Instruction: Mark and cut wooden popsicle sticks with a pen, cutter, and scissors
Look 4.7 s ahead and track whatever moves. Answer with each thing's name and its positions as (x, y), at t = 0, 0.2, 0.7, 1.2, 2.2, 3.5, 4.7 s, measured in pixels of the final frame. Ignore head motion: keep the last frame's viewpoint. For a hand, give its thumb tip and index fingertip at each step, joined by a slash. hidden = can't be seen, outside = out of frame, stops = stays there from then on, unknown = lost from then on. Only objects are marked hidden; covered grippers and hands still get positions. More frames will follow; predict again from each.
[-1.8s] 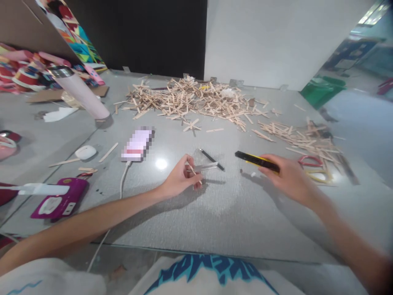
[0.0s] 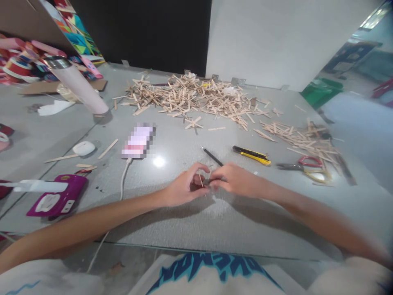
yellow and black utility knife: (252, 155) (252, 155) (252, 155) (252, 155) (222, 147) (192, 151) (199, 151)
wooden popsicle stick: (201, 181) (204, 186) (211, 191) (206, 178) (207, 159) stops
gray metal cutter blade: (209, 181) (210, 187) (217, 191) (239, 174) (275, 147) (239, 167) (240, 166)
left hand: (212, 189)/(208, 176) (214, 194)/(204, 185) (218, 197)/(208, 188) (208, 176)/(202, 177) (227, 140)/(220, 139) (198, 160)/(200, 151) (203, 159)/(204, 150)
right hand: (210, 185)/(215, 193) (213, 191)/(221, 202) (220, 194)/(230, 209) unknown

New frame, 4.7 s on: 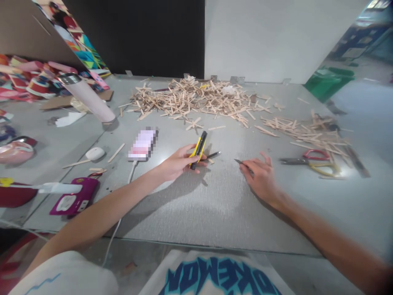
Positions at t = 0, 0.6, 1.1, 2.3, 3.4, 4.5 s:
yellow and black utility knife: (198, 150) (211, 158) (227, 172) (227, 172) (227, 172) hidden
gray metal cutter blade: (241, 162) (246, 159) (248, 159) (245, 162) (241, 165) (231, 156)
small black cutter slider: hidden hidden (197, 170) (240, 180) (234, 187) (229, 176)
left hand: (203, 158)/(204, 149) (208, 179)/(213, 155) (201, 181)/(202, 161) (249, 190)/(239, 181) (243, 181)/(236, 186) (232, 170)/(231, 170)
right hand: (241, 166)/(239, 169) (246, 161)/(243, 163) (244, 157)/(245, 154) (245, 163)/(248, 152) (240, 166)/(246, 154) (242, 164)/(238, 172)

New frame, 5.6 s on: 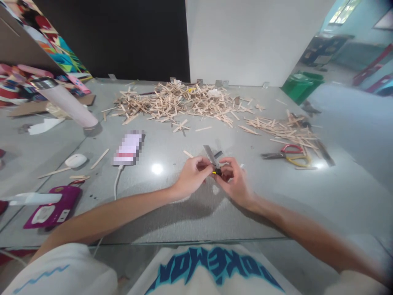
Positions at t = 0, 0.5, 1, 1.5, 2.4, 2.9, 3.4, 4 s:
right hand: (212, 175)/(219, 166) (212, 176)/(222, 172) (216, 175)/(221, 169) (217, 175)/(220, 168) (215, 174)/(222, 167) (214, 175)/(218, 166) (217, 169)/(220, 178) (218, 169)/(219, 179)

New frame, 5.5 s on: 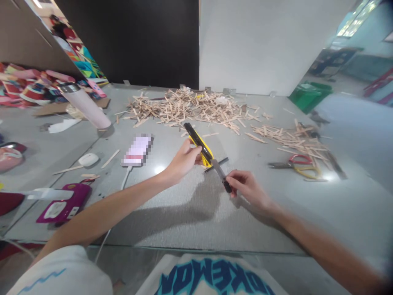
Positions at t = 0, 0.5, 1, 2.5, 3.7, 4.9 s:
yellow and black utility knife: (198, 145) (201, 144) (201, 144) (208, 155) (214, 159) (212, 181)
small black cutter slider: (227, 186) (226, 188) (225, 186) (223, 179) (227, 179) hidden
left hand: (204, 146)/(201, 145) (206, 146)/(203, 145) (208, 147)/(202, 146) (209, 157)/(208, 156) (221, 164)/(214, 161) (213, 174)/(209, 177)
right hand: (224, 177)/(227, 187) (222, 179)/(226, 189) (222, 179)/(225, 188) (222, 183)/(220, 178) (224, 181)/(232, 177) (236, 170)/(239, 150)

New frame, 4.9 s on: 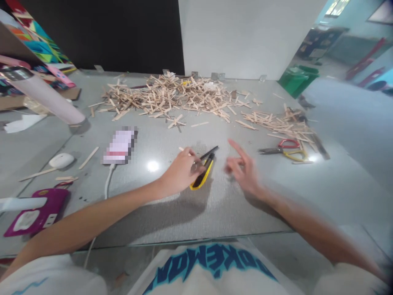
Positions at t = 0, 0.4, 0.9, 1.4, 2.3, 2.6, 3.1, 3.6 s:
yellow and black utility knife: (203, 173) (205, 172) (203, 175) (210, 172) (222, 175) stops
wooden popsicle stick: (182, 150) (185, 152) (187, 154) (189, 156) (202, 146) (207, 152) (216, 169) (217, 169)
left hand: (204, 166)/(200, 169) (193, 154)/(193, 155) (191, 162)/(197, 161) (177, 151)/(180, 155) (201, 159)/(197, 160) (206, 167)/(202, 167) (214, 184)/(212, 182) (214, 184)/(212, 183)
right hand: (227, 160)/(229, 139) (226, 160)/(231, 134) (224, 176)/(204, 173) (213, 183)/(202, 177) (218, 172)/(218, 176) (221, 170)/(217, 169) (220, 174)/(216, 175) (220, 176)/(214, 176)

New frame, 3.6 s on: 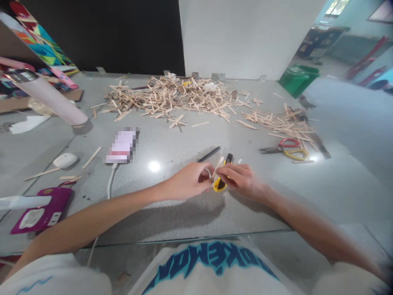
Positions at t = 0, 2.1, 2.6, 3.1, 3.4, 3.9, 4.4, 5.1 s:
yellow and black utility knife: (223, 174) (223, 174) (223, 174) (223, 174) (223, 174) (225, 176) (238, 184) (253, 157)
wooden popsicle stick: (217, 168) (217, 174) (217, 173) (218, 172) (218, 172) (201, 154) (202, 152) (206, 165)
right hand: (221, 175)/(215, 175) (221, 173)/(219, 175) (221, 173)/(219, 175) (223, 173)/(218, 175) (221, 178)/(215, 178) (236, 166)/(227, 167) (230, 165)/(230, 169) (227, 160)/(230, 168)

